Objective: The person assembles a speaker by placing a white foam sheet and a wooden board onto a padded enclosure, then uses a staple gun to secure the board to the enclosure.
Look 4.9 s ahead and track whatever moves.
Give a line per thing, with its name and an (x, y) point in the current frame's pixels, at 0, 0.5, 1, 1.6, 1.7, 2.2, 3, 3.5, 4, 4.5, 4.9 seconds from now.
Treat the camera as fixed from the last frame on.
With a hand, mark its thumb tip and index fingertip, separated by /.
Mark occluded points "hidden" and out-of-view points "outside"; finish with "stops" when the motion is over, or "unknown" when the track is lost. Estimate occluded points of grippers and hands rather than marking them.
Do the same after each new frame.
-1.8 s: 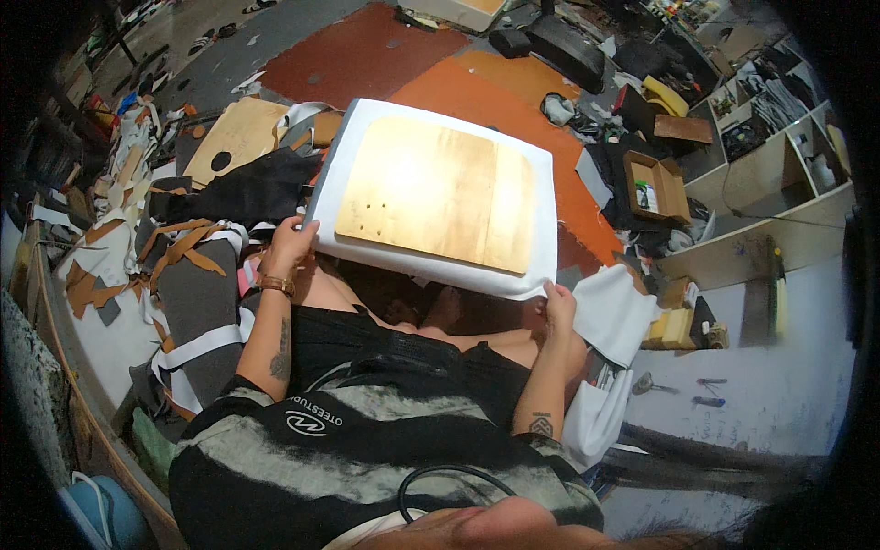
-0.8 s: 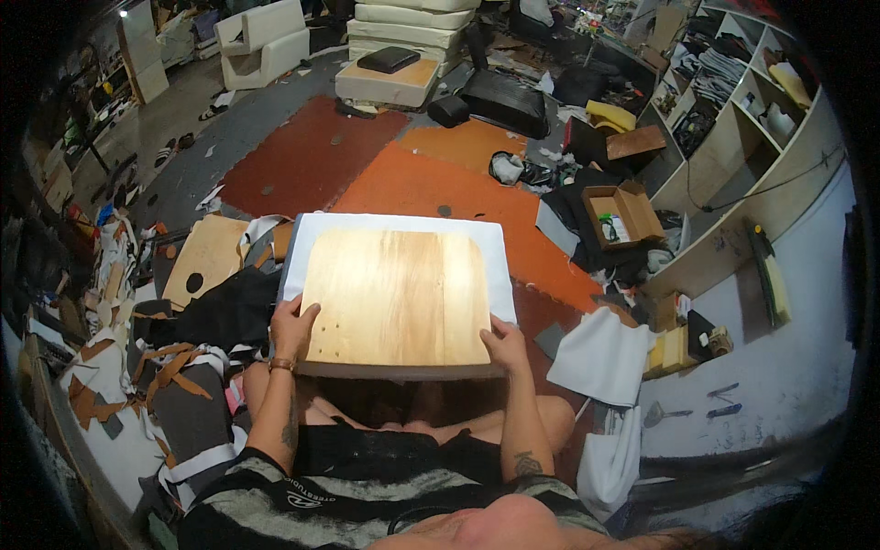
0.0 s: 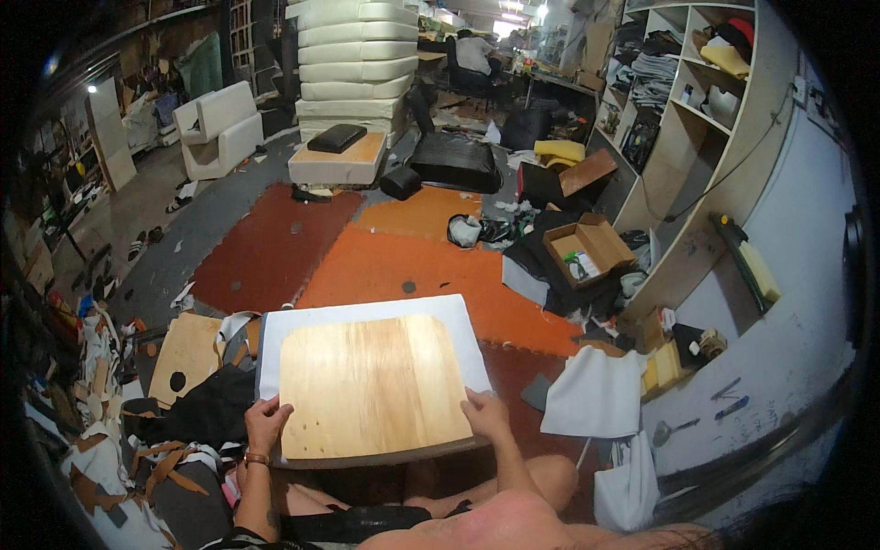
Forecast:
left hand: (289, 410)/(281, 395) (277, 397)/(277, 404) stops

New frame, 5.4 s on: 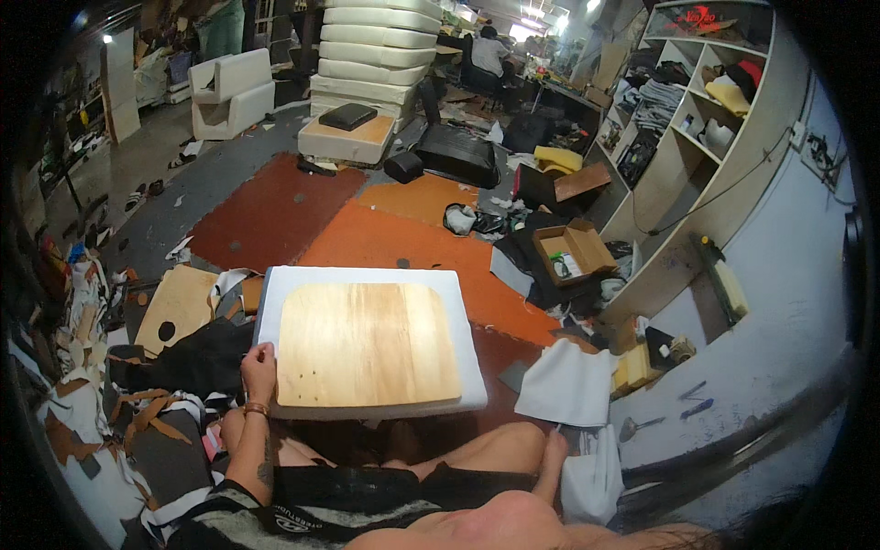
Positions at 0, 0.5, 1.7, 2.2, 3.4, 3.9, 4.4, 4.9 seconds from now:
plywood board: (369, 344) (364, 337) (363, 346) (351, 356) (382, 339) (377, 336) (366, 344) (366, 345)
white-backed brown upholstery sheet: (465, 341) (460, 336) (440, 289) (454, 328) (473, 326) (469, 339) (454, 305) (447, 305)
yellow and black staple gun: hidden hidden (418, 353) (371, 358) (318, 377) (292, 382) (428, 330) (425, 333)
left hand: (267, 345)/(268, 347) (268, 398)/(273, 399) (284, 401)/(286, 402) (285, 410)/(291, 411) (346, 418)/(329, 407) (338, 417)/(324, 409) (350, 404)/(328, 389) (456, 420)/(457, 406)
right hand: (544, 431)/(545, 433) (517, 480)/(511, 484) (420, 356)/(424, 359) (367, 373)/(366, 361) (326, 399)/(331, 389) (312, 401)/(323, 389) (428, 350)/(436, 346) (442, 355)/(449, 350)

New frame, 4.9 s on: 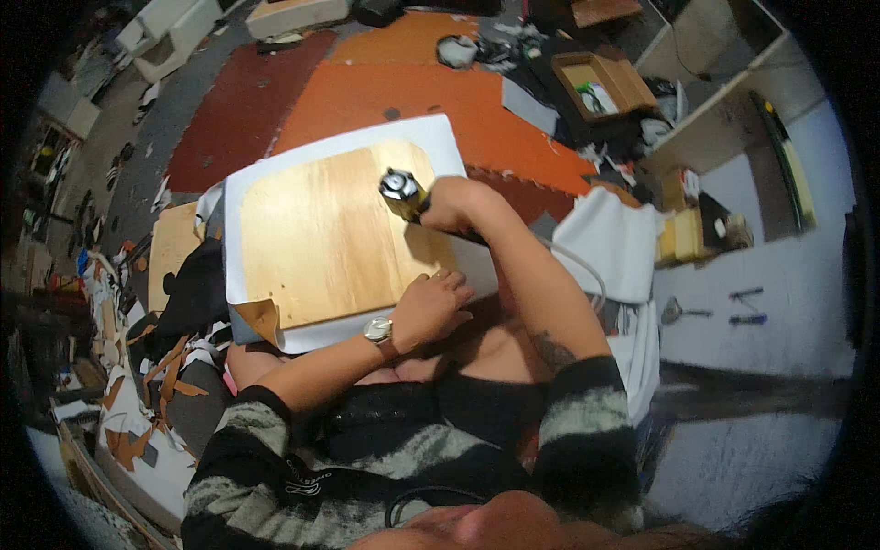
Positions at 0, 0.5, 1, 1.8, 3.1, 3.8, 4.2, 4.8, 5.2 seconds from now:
plywood board: (341, 231) (350, 240) (348, 238) (348, 250) (380, 243) (344, 228) (327, 197) stops
white-backed brown upholstery sheet: (443, 154) (453, 148) (452, 161) (414, 146) (468, 195) (452, 155) (418, 138) (420, 137) (428, 139)
yellow and black staple gun: (410, 201) (379, 186) (345, 188) (312, 171) (420, 198) (424, 184) (426, 202) (426, 188) (426, 186)
left hand: (461, 313)/(461, 293) (245, 183)/(231, 186) (265, 175)/(255, 177) (292, 204)/(279, 193) (444, 137)/(435, 123) (379, 301)/(369, 261) (353, 280)/(348, 268) (390, 313)/(393, 301) (395, 304)/(394, 295)
right hand: (434, 228)/(446, 217) (390, 208)/(402, 193) (336, 206)/(358, 201) (307, 187)/(326, 186) (409, 217)/(426, 216) (411, 209)/(427, 202) (434, 223)/(438, 183) (392, 254)/(384, 246) (382, 238)/(392, 229)

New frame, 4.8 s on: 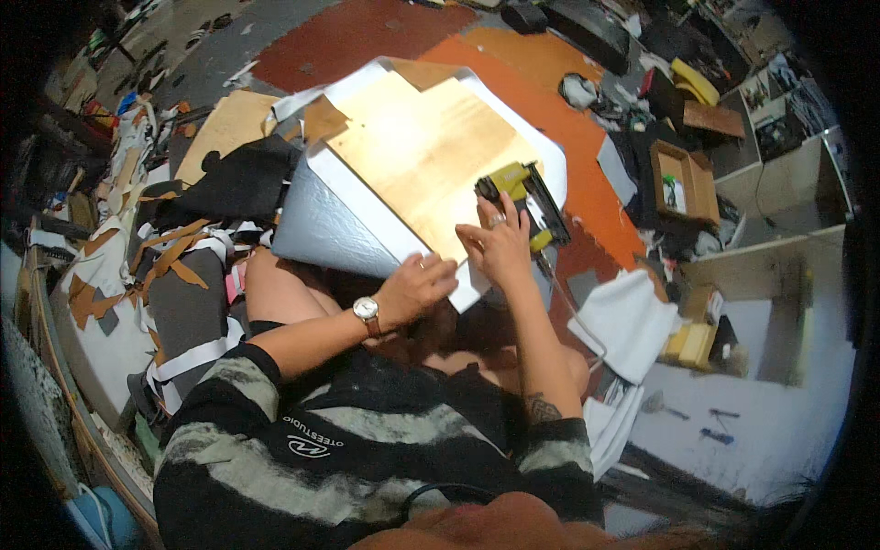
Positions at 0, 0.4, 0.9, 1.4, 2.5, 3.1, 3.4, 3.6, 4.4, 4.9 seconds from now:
plywood board: (429, 158) (427, 156) (423, 155) (423, 149) (423, 162) (431, 162) (428, 150) (424, 168) (387, 162) (370, 202)
white-backed brown upholstery sheet: (545, 154) (549, 159) (545, 161) (545, 155) (538, 176) (544, 173) (539, 187) (493, 264) (337, 248) (325, 301)
yellow and black staple gun: (525, 198) (524, 197) (525, 197) (525, 197) (521, 265) (490, 273) (498, 280) (556, 321) (458, 205) (454, 228)
left hand: (441, 293)/(451, 284) (450, 287)/(453, 279) (447, 282)/(447, 269) (439, 249)/(449, 239) (454, 243)/(461, 225) (453, 243)/(462, 226) (444, 245)/(453, 224) (360, 239)/(376, 220) (420, 290)/(433, 278) (417, 318)/(434, 306)
right hand: (466, 240)/(463, 230) (465, 222)/(474, 218) (468, 235)/(467, 224) (470, 228)/(471, 217) (513, 270)/(517, 276) (474, 286)/(483, 286) (492, 289)/(498, 289) (542, 326)/(545, 330) (445, 219)/(458, 225) (453, 248)/(474, 248)

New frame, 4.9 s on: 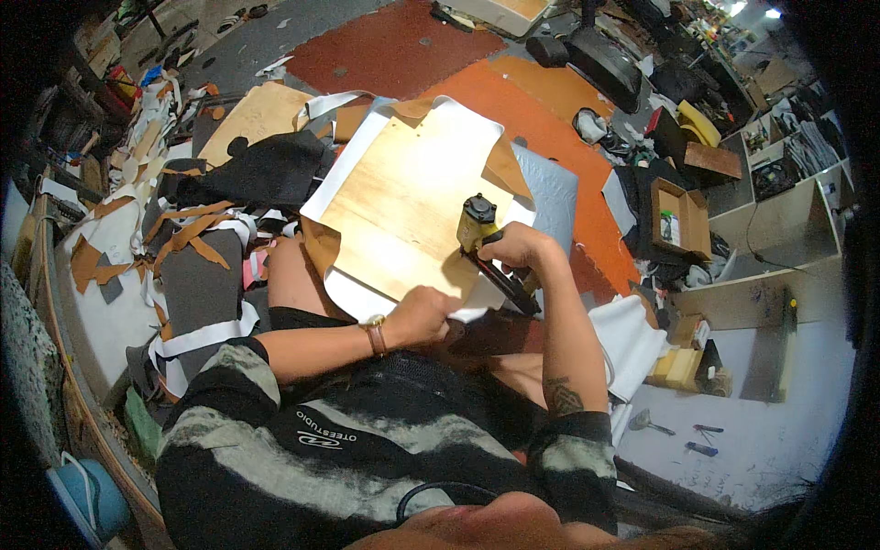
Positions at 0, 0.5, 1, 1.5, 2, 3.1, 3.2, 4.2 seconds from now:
plywood board: (410, 206) (421, 189) (422, 195) (420, 192) (395, 191) (434, 221) (434, 220) (431, 209)
white-backed brown upholstery sheet: (355, 294) (343, 264) (346, 266) (330, 255) (335, 267) (358, 280) (359, 281) (333, 187)
yellow and black staple gun: (484, 239) (488, 244) (474, 303) (529, 336) (543, 363) (545, 380) (546, 380) (533, 275)
left hand: (441, 319)/(458, 309) (420, 264)/(435, 241) (423, 263)/(437, 248) (410, 269)/(427, 246) (300, 177)/(295, 171) (505, 267)/(503, 261) (504, 267)/(501, 261) (493, 268)/(484, 262)
right hand: (483, 257)/(498, 259) (482, 261)/(498, 265) (458, 319)/(466, 318) (521, 334)/(522, 338) (550, 356)/(539, 355) (553, 373)/(542, 373) (554, 374)/(543, 374) (526, 290)/(535, 288)

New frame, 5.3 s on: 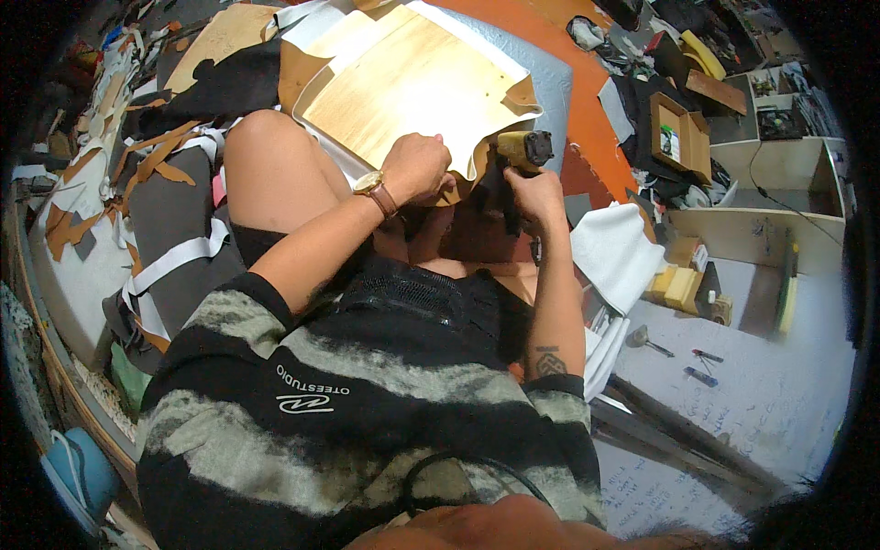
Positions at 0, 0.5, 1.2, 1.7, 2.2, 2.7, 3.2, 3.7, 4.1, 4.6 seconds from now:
plywood board: (410, 91) (410, 93) (409, 88) (404, 86) (408, 88) (405, 95) (406, 91) (401, 72) (394, 74) (391, 72)
yellow and black staple gun: (517, 162) (483, 208) (517, 220) (496, 203) (538, 197) (520, 176) (503, 195) (555, 214) (537, 194) (509, 165)
left hand: (451, 180)/(434, 166) (452, 176)/(436, 170) (463, 177)/(460, 136) (458, 171)/(461, 134) (476, 169)/(468, 157) (476, 166)/(464, 158) (473, 163)/(464, 156) (429, 163)/(428, 139) (484, 150)/(470, 143) (479, 141)/(464, 137)
right hand: (505, 172)/(516, 173) (480, 230)/(489, 221) (508, 233)/(512, 229) (482, 218)/(493, 213) (529, 212)/(533, 205) (509, 190)/(523, 192) (495, 209)/(510, 204) (541, 209)/(543, 215) (524, 195)/(527, 199) (493, 178)/(505, 180)

